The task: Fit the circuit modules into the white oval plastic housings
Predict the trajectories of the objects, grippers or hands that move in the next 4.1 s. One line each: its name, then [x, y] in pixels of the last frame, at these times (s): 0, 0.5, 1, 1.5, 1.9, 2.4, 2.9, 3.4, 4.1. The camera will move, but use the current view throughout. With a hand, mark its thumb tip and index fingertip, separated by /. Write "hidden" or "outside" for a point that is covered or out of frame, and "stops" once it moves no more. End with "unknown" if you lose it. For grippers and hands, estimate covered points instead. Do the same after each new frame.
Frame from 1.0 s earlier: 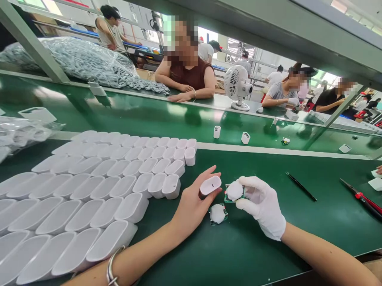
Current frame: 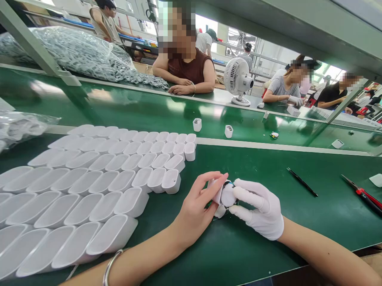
white oval plastic housing: [217, 191] [222, 193] [228, 193] [230, 187] [230, 187] [233, 193] [220, 175] [223, 180] [224, 180]
circuit module with white disc: [229, 195] [229, 195] [231, 198] [232, 192] [231, 189] [233, 194] [221, 175] [224, 180] [225, 180]
black tweezers: [303, 182] [303, 182] [303, 182] [303, 182] [303, 182] [303, 182] [300, 178] [239, 181] [240, 178]
left hand: [211, 192]/[231, 176] [215, 196]/[234, 179] [232, 209]/[235, 177] [233, 200]/[226, 174] [232, 191]/[228, 176] [234, 199]/[233, 184] [221, 175]/[215, 172] [224, 178]/[220, 177] [225, 180]/[222, 178]
right hand: [234, 207]/[236, 191] [232, 208]/[234, 179] [234, 208]/[225, 194] [232, 201]/[233, 178] [233, 192]/[232, 180] [231, 202]/[229, 187] [296, 175]/[298, 179] [246, 182]/[236, 174] [245, 181]/[235, 173]

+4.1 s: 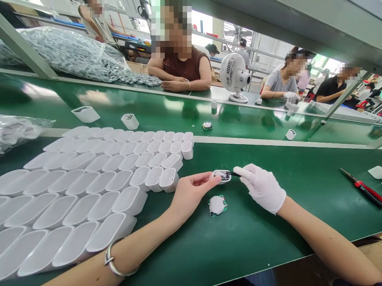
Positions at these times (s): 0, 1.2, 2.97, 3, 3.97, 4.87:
white oval plastic housing: [221, 176] [220, 181] hidden hidden [56, 116] [56, 116]
white oval plastic housing: [169, 179] [169, 179] [208, 205] [206, 206] [202, 177] [207, 175]
circuit module with white disc: [207, 126] [207, 126] [166, 112] [171, 115] [245, 165] [246, 152]
black tweezers: [236, 174] [246, 177] hidden hidden hidden [264, 174]
left hand: [222, 177]/[220, 174] [223, 181]/[218, 174] [221, 197]/[221, 182] [219, 196]/[219, 180] [203, 180]/[202, 188] [205, 183]/[210, 174]
right hand: [243, 178]/[233, 170] [253, 176]/[242, 175] [161, 116]/[162, 116] [171, 121]/[170, 122] [246, 171]/[239, 153] [254, 146]/[254, 137]

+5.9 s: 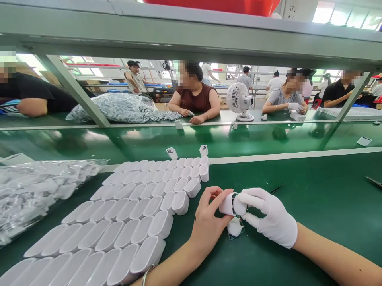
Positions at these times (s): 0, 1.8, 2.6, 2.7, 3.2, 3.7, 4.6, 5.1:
white oval plastic housing: [227, 203] [194, 230] [239, 207] [240, 207] [237, 207] [239, 203] [206, 204] [232, 199]
circuit module with white disc: [239, 205] [232, 198] [243, 210] [243, 211] [240, 211] [239, 201] [224, 190] [233, 196]
black tweezers: [276, 189] [276, 189] [276, 189] [276, 189] [276, 189] [276, 189] [260, 193] [247, 195]
left hand: [224, 208]/[232, 193] [231, 204]/[235, 193] [242, 223]/[242, 192] [242, 224]/[242, 192] [245, 221]/[242, 194] [242, 205]/[243, 200] [223, 191]/[229, 197] [234, 198]/[233, 202]
right hand: [245, 211]/[236, 202] [246, 201]/[237, 186] [240, 229]/[240, 194] [241, 226]/[239, 193] [242, 213]/[239, 192] [242, 205]/[240, 191] unknown

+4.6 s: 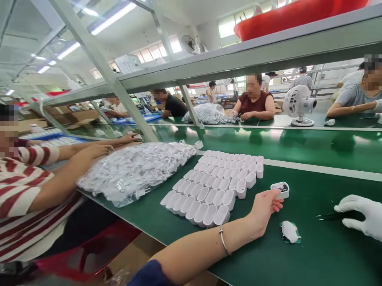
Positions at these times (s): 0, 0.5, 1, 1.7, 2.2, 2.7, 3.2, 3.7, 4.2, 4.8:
white oval plastic housing: [280, 190] [299, 196] [299, 197] [304, 205] [303, 203] [308, 206] [363, 158] [333, 148] stops
white oval plastic housing: [241, 188] [241, 188] [241, 188] [241, 188] [241, 188] [241, 188] [252, 176] [262, 183] [275, 193] [284, 206]
circuit module with white disc: [281, 188] [292, 197] [292, 198] [297, 206] [296, 204] [300, 207] hidden hidden hidden hidden
circuit module with white disc: outside outside outside outside outside outside outside outside [363, 157] [314, 213]
black tweezers: [328, 204] [313, 200] [313, 198] [315, 204] [320, 204] [358, 210] stops
left hand: [282, 188]/[286, 197] [294, 199]/[291, 203] [295, 200]/[292, 206] [298, 206]/[294, 215] [295, 203]/[292, 212] [301, 205]/[298, 214] [254, 185]/[258, 183] [265, 186]/[266, 173] [283, 202]/[278, 190] [292, 210]/[288, 182]

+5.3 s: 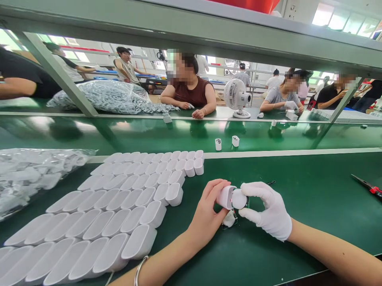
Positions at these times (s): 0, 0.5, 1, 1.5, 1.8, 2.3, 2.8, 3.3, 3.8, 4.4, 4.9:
white oval plastic housing: [226, 197] [227, 197] [228, 197] [238, 195] [238, 192] [239, 195] [240, 198] [240, 198] [238, 198] [240, 201] [241, 201]
left hand: [227, 203]/[231, 186] [225, 203]/[232, 188] [232, 204]/[236, 187] [240, 210]/[236, 182] [238, 205]/[233, 184] [239, 201]/[237, 188] [241, 202]/[243, 199] [240, 202]/[242, 198] [240, 200]/[242, 198] [241, 206]/[240, 194] [242, 206]/[242, 196]
right hand: [240, 211]/[243, 193] [241, 210]/[241, 196] [238, 210]/[235, 185] [244, 204]/[235, 183] [242, 207]/[240, 179] [238, 200]/[242, 185] [244, 206]/[237, 194] [241, 206]/[237, 187] [241, 204]/[231, 191] [241, 207]/[236, 192] [244, 204]/[231, 201]

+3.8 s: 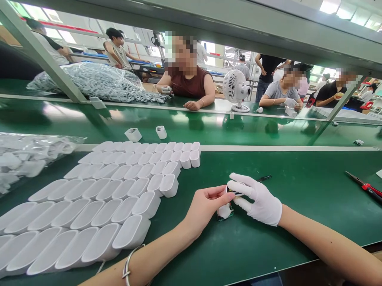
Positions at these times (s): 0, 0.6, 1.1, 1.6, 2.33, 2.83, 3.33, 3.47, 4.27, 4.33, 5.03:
white oval plastic housing: [234, 191] [237, 193] [238, 193] [238, 189] [240, 176] [249, 133] [241, 133] stops
white oval plastic housing: [195, 157] [195, 157] [195, 157] [195, 157] [195, 157] [193, 157] [209, 174] [214, 178] [210, 197] [211, 200] [211, 210]
circuit module with white disc: [235, 192] [237, 194] [237, 195] [234, 194] [237, 183] hidden hidden hidden hidden hidden hidden
circuit module with white disc: [224, 211] [224, 211] [224, 211] [224, 211] [224, 211] [224, 211] [225, 206] [228, 201] [235, 191] [231, 201] [221, 214]
left hand: [236, 193]/[238, 191] [237, 199]/[236, 187] [238, 198]/[238, 189] [236, 199]/[233, 184] [230, 191]/[226, 174] [203, 177]/[201, 161] [207, 184]/[214, 180] [212, 184]/[215, 175] [207, 196]/[221, 186] [209, 198]/[224, 183] [211, 198]/[224, 193]
right hand: [237, 197]/[227, 184] [237, 200]/[232, 185] [240, 197]/[227, 193] [236, 196]/[230, 177] [240, 186]/[238, 166] [245, 144]/[246, 135] [234, 208]/[221, 212] [234, 203]/[225, 188] [240, 203]/[234, 182] [237, 210]/[229, 189] [232, 225]/[227, 213]

